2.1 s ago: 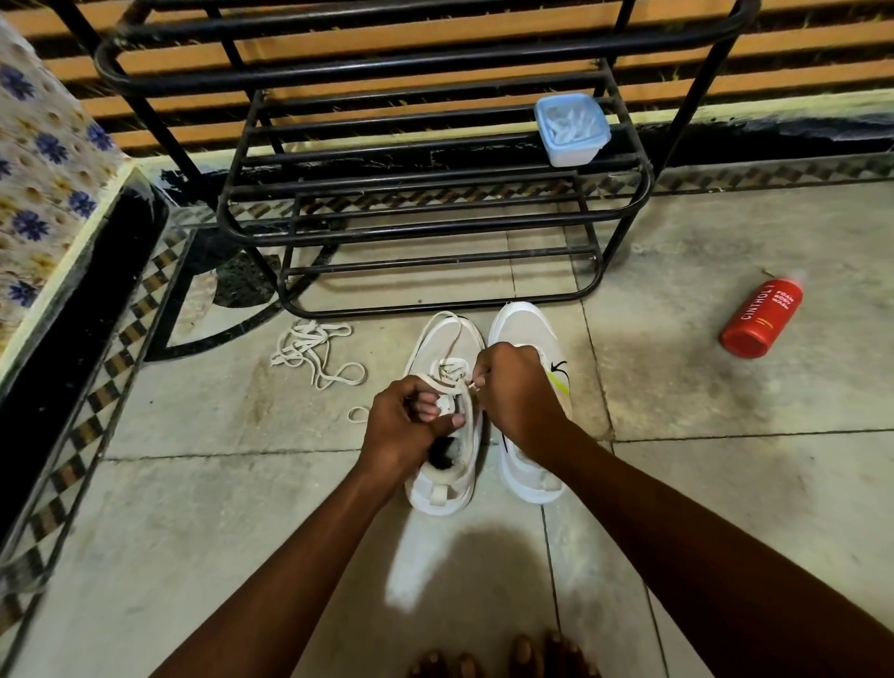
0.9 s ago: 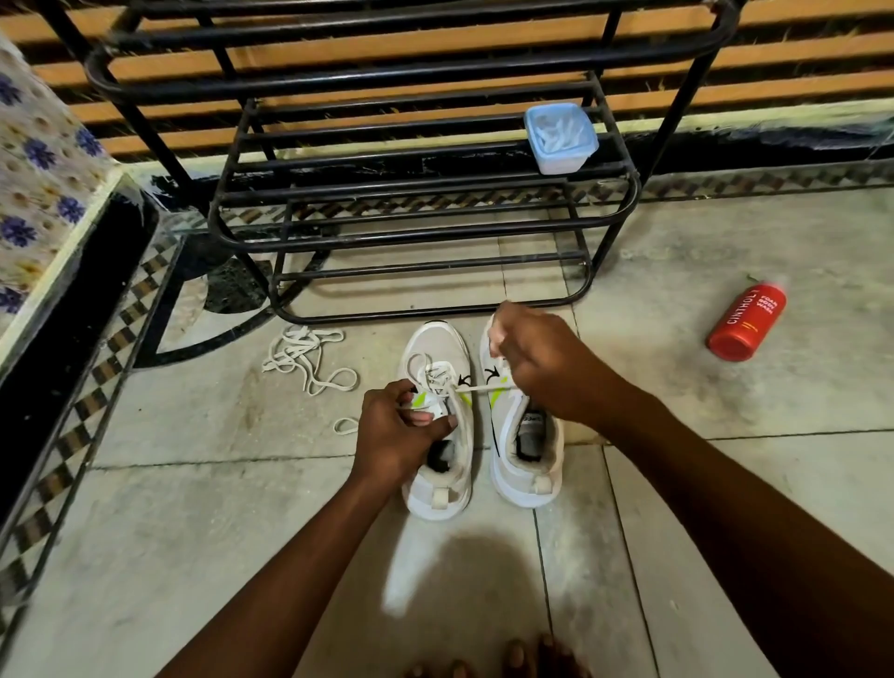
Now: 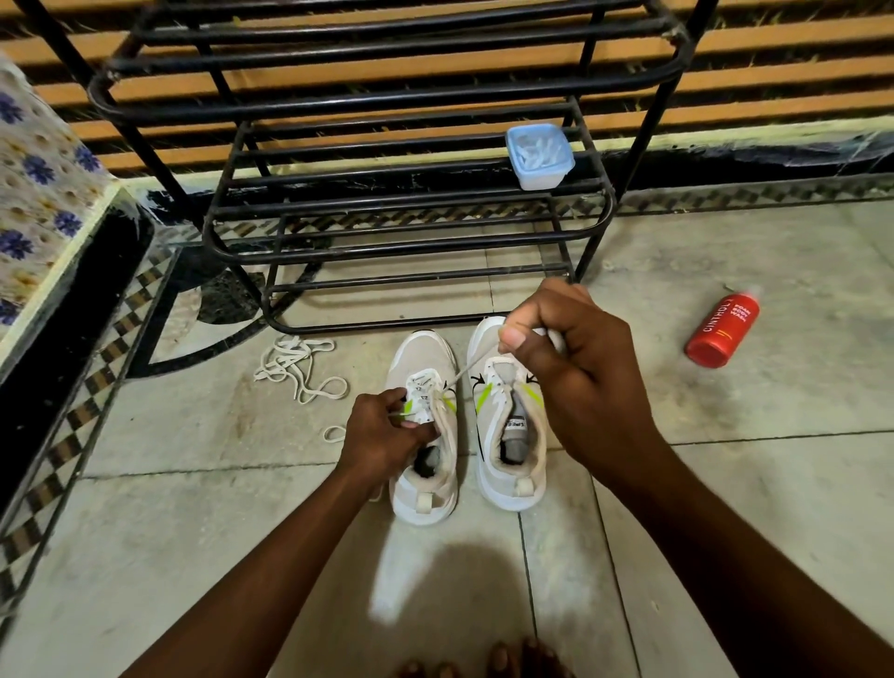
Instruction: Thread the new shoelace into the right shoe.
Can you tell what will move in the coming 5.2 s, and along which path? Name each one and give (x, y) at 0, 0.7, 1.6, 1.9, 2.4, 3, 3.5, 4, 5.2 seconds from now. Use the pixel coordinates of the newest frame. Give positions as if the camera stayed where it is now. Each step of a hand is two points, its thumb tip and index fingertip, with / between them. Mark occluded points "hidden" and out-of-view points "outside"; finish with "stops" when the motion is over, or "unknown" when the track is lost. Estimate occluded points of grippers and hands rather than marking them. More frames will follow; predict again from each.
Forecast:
white shoelace: (468, 366) (474, 329) (453, 323) (460, 339) (424, 375) (410, 389) (413, 373) (412, 364) (405, 399)
left hand: (442, 427)/(410, 394) (460, 347)/(467, 349) (410, 312)/(428, 314) (420, 390)/(426, 381) (411, 423)/(409, 423) (400, 420)/(396, 423) (403, 423)/(399, 416) (403, 433)/(402, 419) (406, 435)/(403, 410)
right hand: (510, 328)/(514, 353) (506, 311)/(509, 324) (585, 410)/(586, 419) (537, 374)/(542, 377) (442, 406)/(441, 403) (408, 402)/(420, 403) (418, 413)/(417, 415) (408, 413)/(411, 415) (415, 406)/(410, 404)

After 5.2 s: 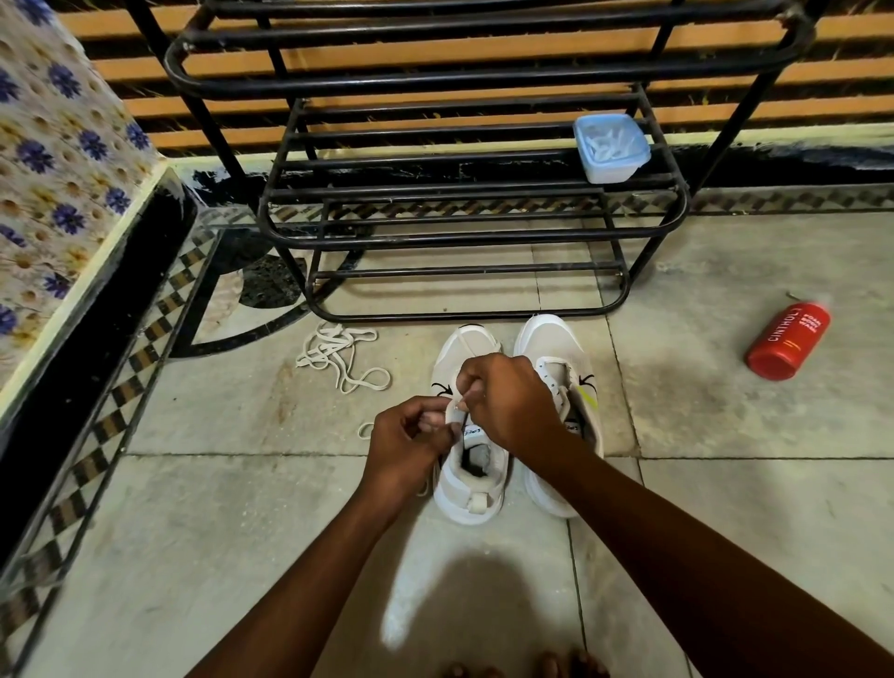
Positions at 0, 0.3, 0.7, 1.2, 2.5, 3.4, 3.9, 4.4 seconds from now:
white shoelace: (458, 394) (452, 399) (478, 378) (462, 390) (442, 388) (428, 399) (454, 395) (454, 394)
left hand: (457, 432)/(455, 405) (455, 428)/(452, 404) (450, 413)/(456, 414) (418, 402)/(426, 404) (389, 345)/(398, 358) (373, 323)/(380, 343) (434, 413)/(453, 389) (446, 361)/(438, 363)
right hand: (467, 403)/(465, 400) (459, 408)/(460, 389) (484, 425)/(473, 407) (492, 426)/(476, 405) (488, 432)/(475, 422) (488, 430)/(476, 421) (492, 429)/(481, 411) (488, 416)/(481, 399)

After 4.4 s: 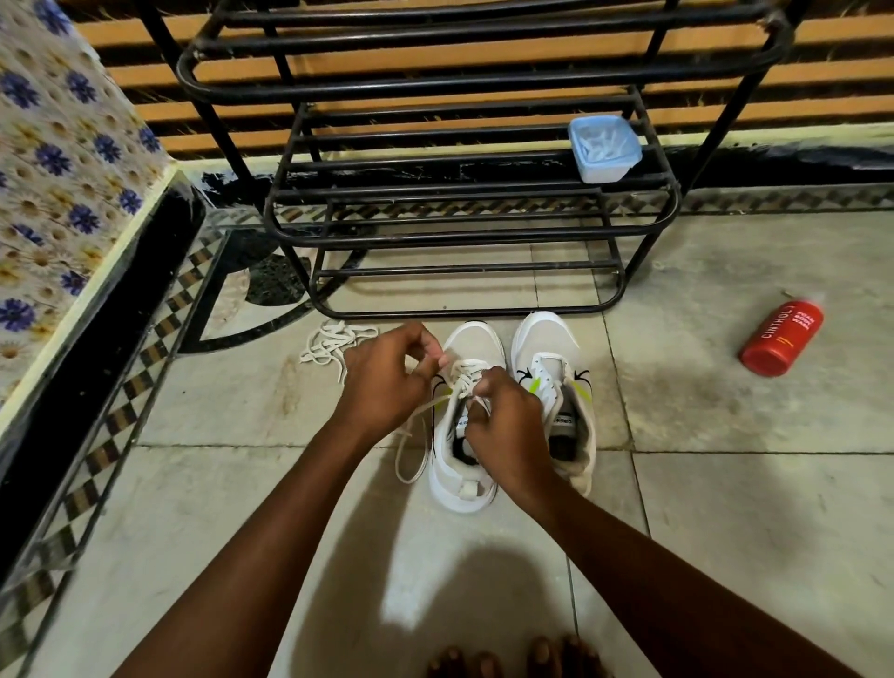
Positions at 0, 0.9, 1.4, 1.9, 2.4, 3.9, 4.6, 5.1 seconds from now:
white shoelace: (450, 387) (447, 334) (446, 382) (466, 378) (479, 378) stops
left hand: (443, 355)/(435, 357) (369, 365)/(381, 373) (347, 400)/(351, 413) (458, 391)/(451, 383) (472, 399)/(481, 398) (476, 404)/(486, 405) stops
right hand: (483, 409)/(477, 392) (520, 304)/(511, 315) (497, 326)/(507, 328) (487, 417)/(493, 401) (501, 408)/(500, 389) (505, 403)/(500, 393) (507, 405)/(496, 387) (495, 406)/(493, 405)

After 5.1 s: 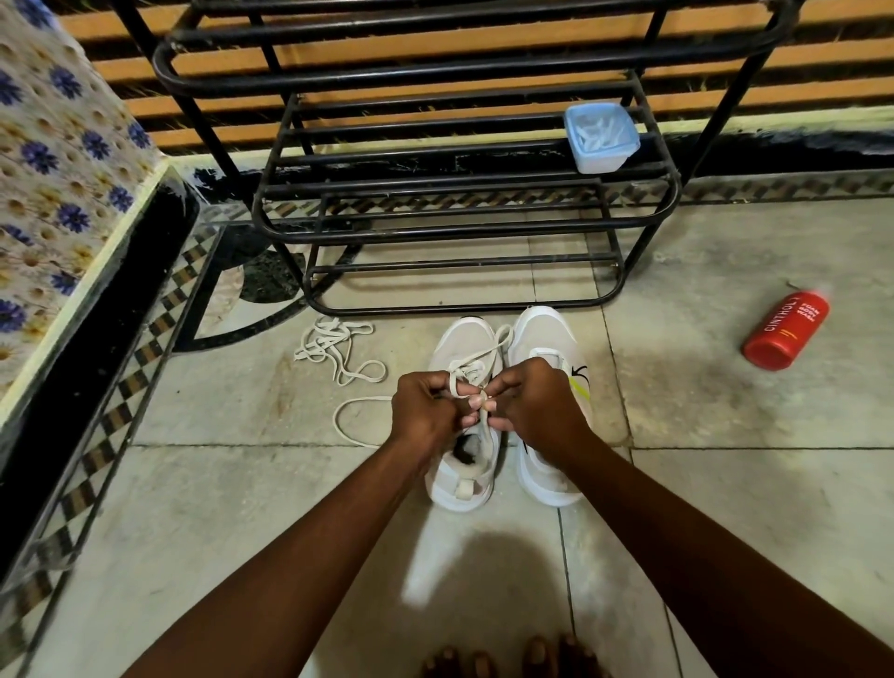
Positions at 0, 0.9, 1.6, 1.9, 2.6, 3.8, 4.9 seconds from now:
white shoelace: (472, 377) (482, 371) (487, 380) (490, 395) (500, 388) (486, 388) (451, 352)
left hand: (474, 405)/(474, 404) (480, 413)/(445, 397) (476, 413)/(450, 397) (477, 410)/(451, 398) (472, 411)/(453, 401) (446, 382)/(433, 396) (378, 242)/(433, 248)
right hand: (490, 403)/(488, 402) (526, 375)/(515, 368) (519, 337)/(503, 347) (532, 372)/(520, 370) (521, 368)/(543, 378) (526, 390)/(536, 390) (582, 267)/(522, 270)

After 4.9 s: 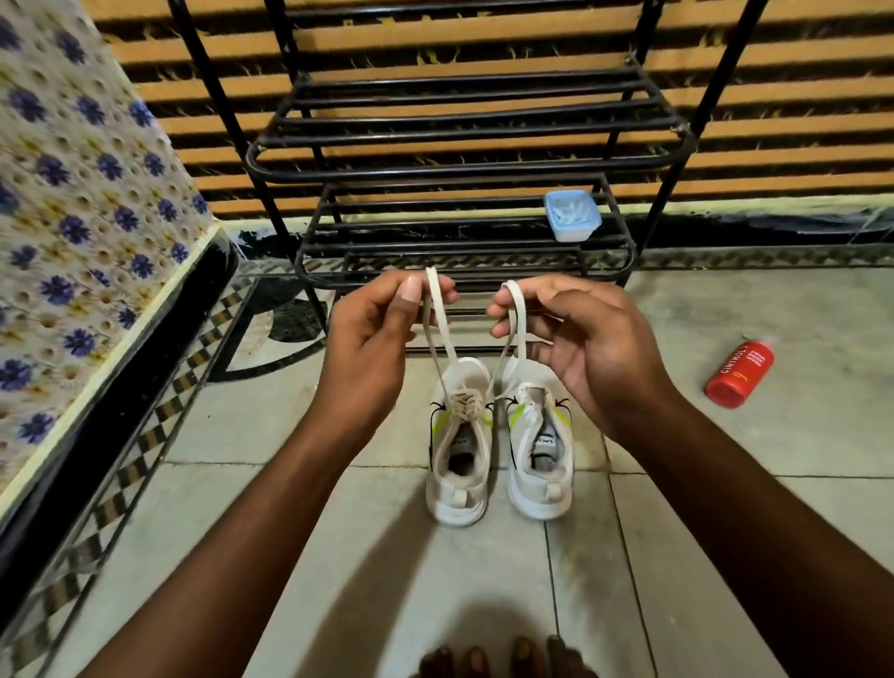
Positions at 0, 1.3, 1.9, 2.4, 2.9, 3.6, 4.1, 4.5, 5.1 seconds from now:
white shoelace: (454, 356) (447, 250) (458, 245) (463, 246) (463, 246) (466, 245) (468, 254) (497, 409) (462, 418)
left hand: (408, 280)/(444, 286) (401, 96)/(418, 111) (433, 84)/(435, 87) (446, 77)/(444, 83) (446, 86)/(446, 89) (456, 83)/(457, 86) (453, 93)/(450, 100) (429, 259)/(430, 265) (426, 435)/(441, 428)
right hand: (543, 300)/(503, 301) (491, 106)/(483, 97) (477, 67)/(465, 78) (482, 71)/(475, 70) (480, 71)/(474, 70) (484, 76)/(474, 66) (493, 88)/(486, 82) (516, 231)/(525, 240) (481, 441)/(481, 417)

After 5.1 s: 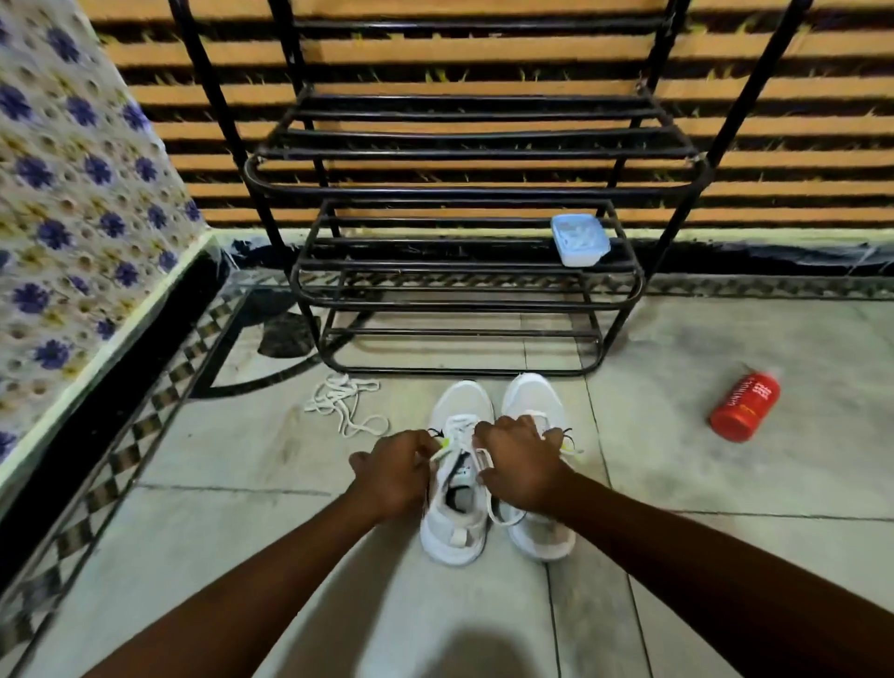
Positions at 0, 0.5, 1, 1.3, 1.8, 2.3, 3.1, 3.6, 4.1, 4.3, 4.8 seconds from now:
white shoelace: (461, 447) (481, 436) (408, 459) (393, 465) (436, 452) (473, 408) (465, 411) (461, 410) (462, 407) (468, 410) (465, 416)
left hand: (422, 464)/(438, 457) (477, 432)/(487, 436) (400, 408)/(407, 404) (386, 419)/(389, 419) (434, 377)/(429, 401) (465, 369)/(467, 389) (459, 407)/(462, 415) (443, 396)/(454, 388) (452, 386)/(459, 385) (466, 395)/(467, 385) (465, 397)/(459, 387)
right hand: (481, 473)/(481, 447) (483, 431)/(485, 419) (439, 441)/(459, 455) (417, 469)/(438, 447) (456, 428)/(471, 438) (504, 348)/(494, 357) (464, 394)/(466, 393) (480, 394)/(483, 389) (483, 392)/(485, 388) (482, 396)/(485, 392) (479, 399)/(483, 397)

